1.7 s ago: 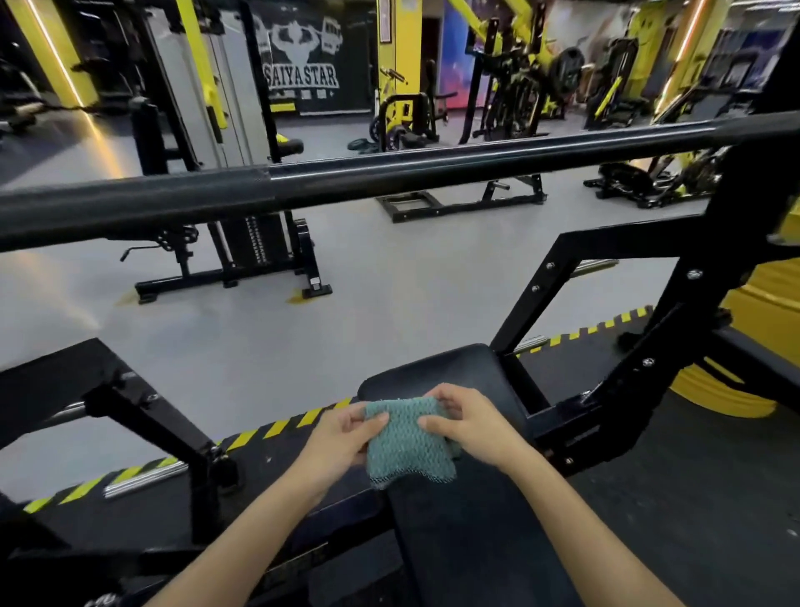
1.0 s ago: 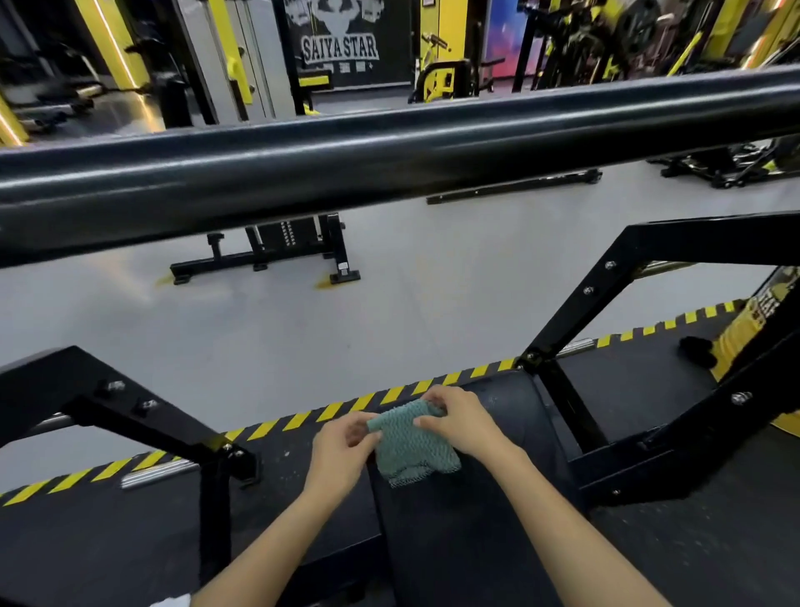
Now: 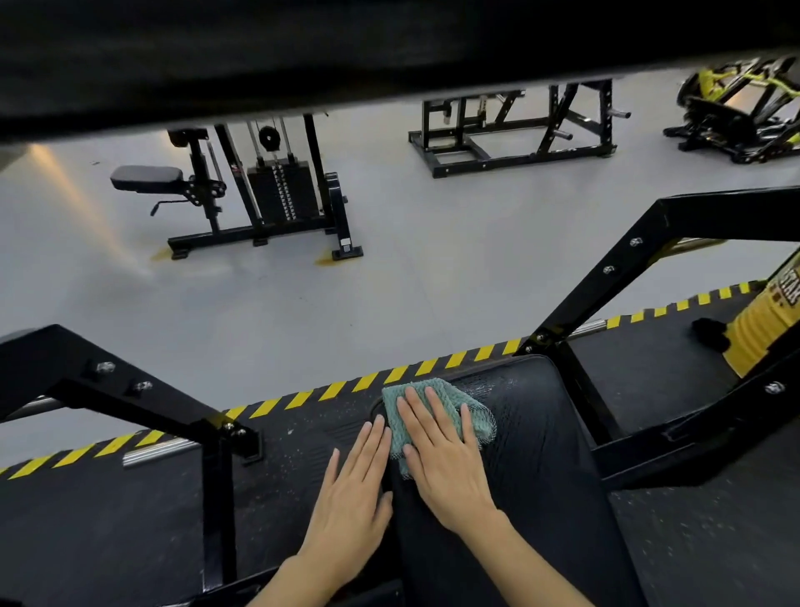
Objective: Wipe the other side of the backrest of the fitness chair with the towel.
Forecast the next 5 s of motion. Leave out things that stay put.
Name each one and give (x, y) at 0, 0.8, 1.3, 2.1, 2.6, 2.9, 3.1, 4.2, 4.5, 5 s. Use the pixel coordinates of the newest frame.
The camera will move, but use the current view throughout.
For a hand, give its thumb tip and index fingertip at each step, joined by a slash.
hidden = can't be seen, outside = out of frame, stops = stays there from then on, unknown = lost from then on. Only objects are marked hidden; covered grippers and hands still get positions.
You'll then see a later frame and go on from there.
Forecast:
teal green towel: (434, 419) (509, 377) (463, 389) (456, 398) (527, 375) (470, 390) (521, 380) (550, 399) (564, 426) (557, 405)
left hand: (387, 482)/(379, 424) (406, 491)/(396, 422) (413, 491)/(396, 422) (402, 474)/(397, 420) (409, 463)/(406, 409) (407, 464)/(404, 412) (409, 462)/(408, 408) (501, 444)/(508, 397) (520, 448)/(518, 397) (522, 450)/(521, 397)
right hand: (410, 444)/(406, 397) (485, 383)/(478, 360) (431, 408)/(422, 379) (417, 419)/(407, 386) (485, 370)/(485, 362) (431, 397)/(426, 378) (489, 378)/(487, 362) (535, 412)/(539, 378) (549, 439)/(563, 403) (557, 422)/(563, 385)

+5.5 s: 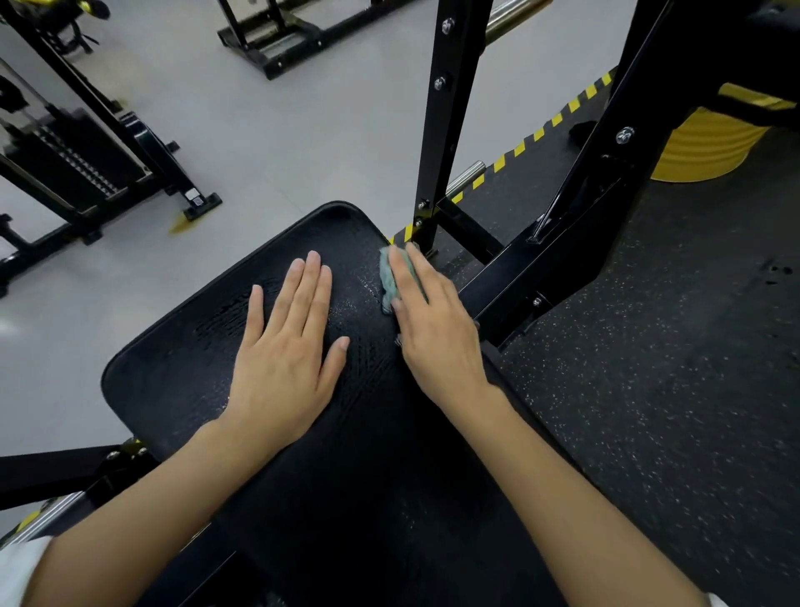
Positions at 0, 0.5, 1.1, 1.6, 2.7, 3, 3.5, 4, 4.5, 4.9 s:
teal green towel: (395, 280) (408, 296) (376, 259) (515, 410) (555, 445) (481, 362) (558, 448) (547, 435) (528, 410) (607, 499)
left hand: (342, 332)/(322, 269) (345, 336)/(333, 272) (347, 340)/(343, 278) (405, 386)/(414, 330) (424, 404)/(425, 340) (427, 406)/(428, 343) (428, 419)/(447, 362) (430, 429)/(458, 379) (440, 433)/(467, 384) (463, 447)/(490, 396)
right hand: (401, 295)/(399, 247) (419, 322)/(413, 272) (382, 277)/(382, 233) (523, 434)/(521, 384) (559, 459)/(558, 411) (483, 372)/(488, 330) (568, 461)/(562, 416) (557, 449)/(546, 406) (539, 417)/(527, 389) (619, 514)/(599, 480)

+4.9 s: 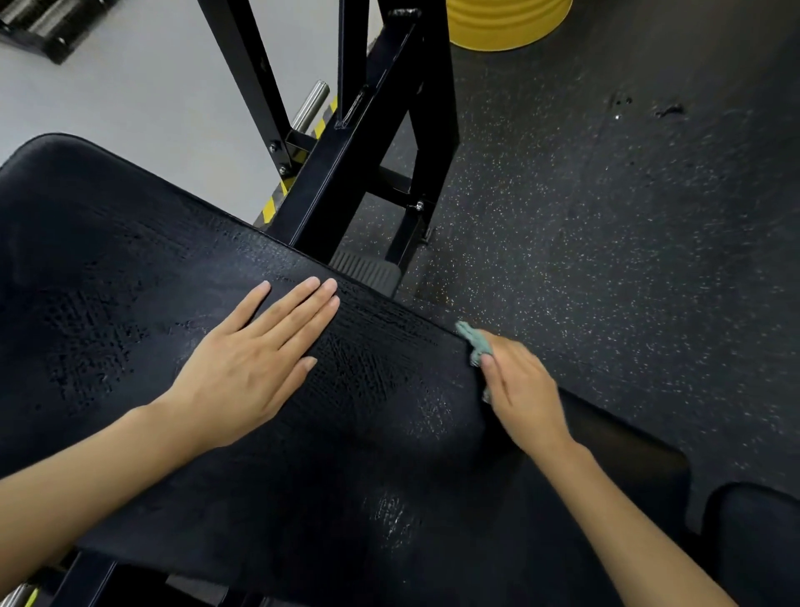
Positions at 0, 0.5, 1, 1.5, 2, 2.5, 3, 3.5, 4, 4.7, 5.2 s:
teal green towel: (478, 345) (418, 313) (489, 351) (387, 289) (534, 373) (472, 329) (570, 388) (494, 351) (601, 405) (537, 376) (603, 407)
left hand: (310, 352)/(325, 294) (356, 364)/(371, 308) (357, 366)/(373, 308) (358, 365)/(373, 306) (390, 378)/(401, 320) (449, 391)/(458, 333) (456, 392)/(467, 335) (463, 394)/(475, 339) (471, 399)/(479, 345) (483, 407)/(494, 355) (503, 420)/(515, 371)
right hand: (486, 352)/(471, 333) (427, 314)/(414, 301) (494, 355)/(482, 342) (391, 294)/(383, 293) (541, 374)/(527, 379) (475, 331)/(458, 335) (583, 391)/(566, 402) (504, 350)/(485, 347) (611, 405)/(591, 416) (545, 381)/(524, 363) (613, 407)/(595, 408)

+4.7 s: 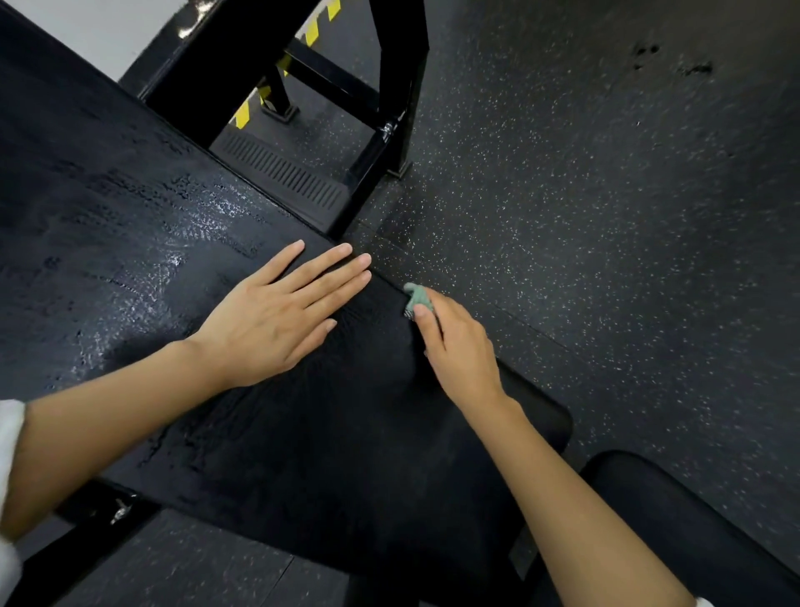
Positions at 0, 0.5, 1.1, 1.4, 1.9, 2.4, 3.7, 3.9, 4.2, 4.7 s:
teal green towel: (419, 300) (490, 348) (434, 311) (521, 374) (457, 327) (514, 373) (564, 397) (548, 383) (535, 393) (551, 391)
left hand: (333, 315)/(361, 263) (356, 334)/(384, 285) (364, 340)/(394, 290) (381, 349)/(408, 300) (413, 377)/(440, 328) (429, 385)/(453, 337) (462, 399)/(482, 350) stops
right hand: (421, 305)/(412, 287) (497, 348)/(485, 349) (439, 311)/(428, 297) (527, 376)/(515, 366) (470, 325)/(452, 322) (525, 372)/(509, 358) (562, 407)/(559, 384) (522, 380)/(509, 354) (545, 391)/(531, 368) (561, 405)/(552, 386)

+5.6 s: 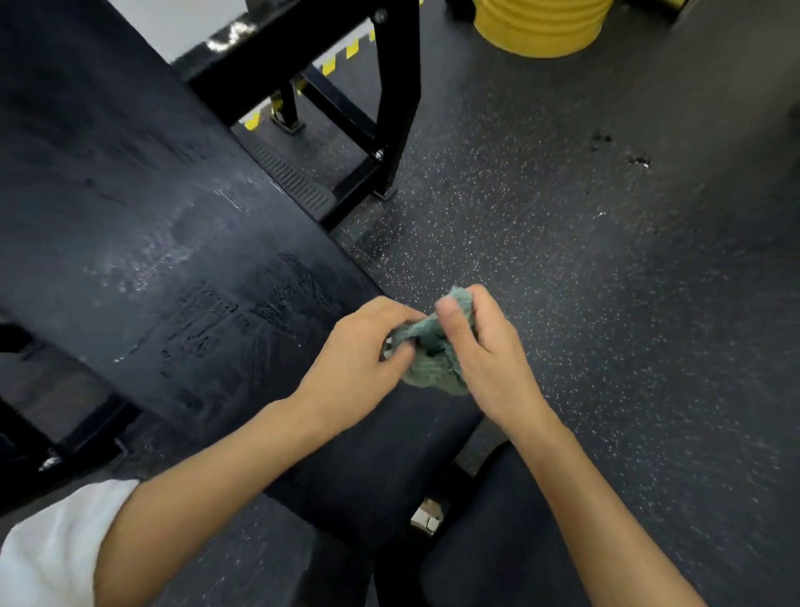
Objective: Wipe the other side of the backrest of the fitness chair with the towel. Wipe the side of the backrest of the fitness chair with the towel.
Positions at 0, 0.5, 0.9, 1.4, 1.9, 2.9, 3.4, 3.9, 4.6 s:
teal green towel: (435, 345) (297, 312) hidden hidden hidden hidden hidden outside outside
left hand: (409, 341)/(429, 322) (224, 327)/(249, 312) outside unknown
right hand: (433, 302)/(450, 327) (337, 225)/(299, 233) unknown

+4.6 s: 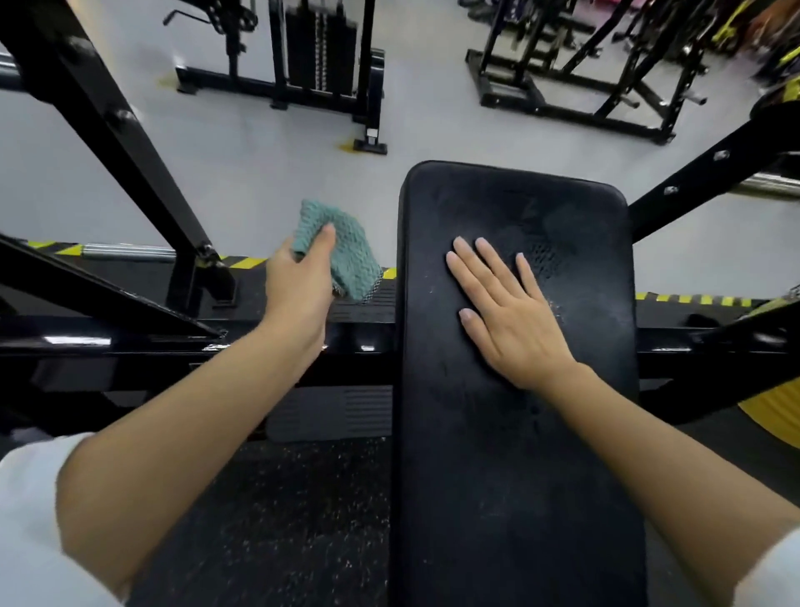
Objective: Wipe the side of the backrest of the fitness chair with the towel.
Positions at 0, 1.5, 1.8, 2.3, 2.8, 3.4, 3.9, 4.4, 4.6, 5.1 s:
teal green towel: (338, 250) (405, 246) (416, 215) (410, 233) (411, 268) (399, 284) (400, 330) (400, 363) (400, 416) (411, 366)
left hand: (330, 225)/(338, 228) (426, 264)/(393, 211) (429, 216)/(397, 168) (426, 253)/(408, 196) (423, 277)/(381, 224) (415, 307)/(387, 252) (416, 349)/(387, 292) (412, 387)/(389, 322) (412, 449)/(390, 373) (429, 376)/(391, 324)
right hand: (467, 304)/(455, 254) (464, 305)/(454, 254) (464, 306)/(454, 254) (464, 306)/(456, 253) (465, 307)/(456, 254) (465, 304)/(459, 252) (459, 367)/(461, 315) stops

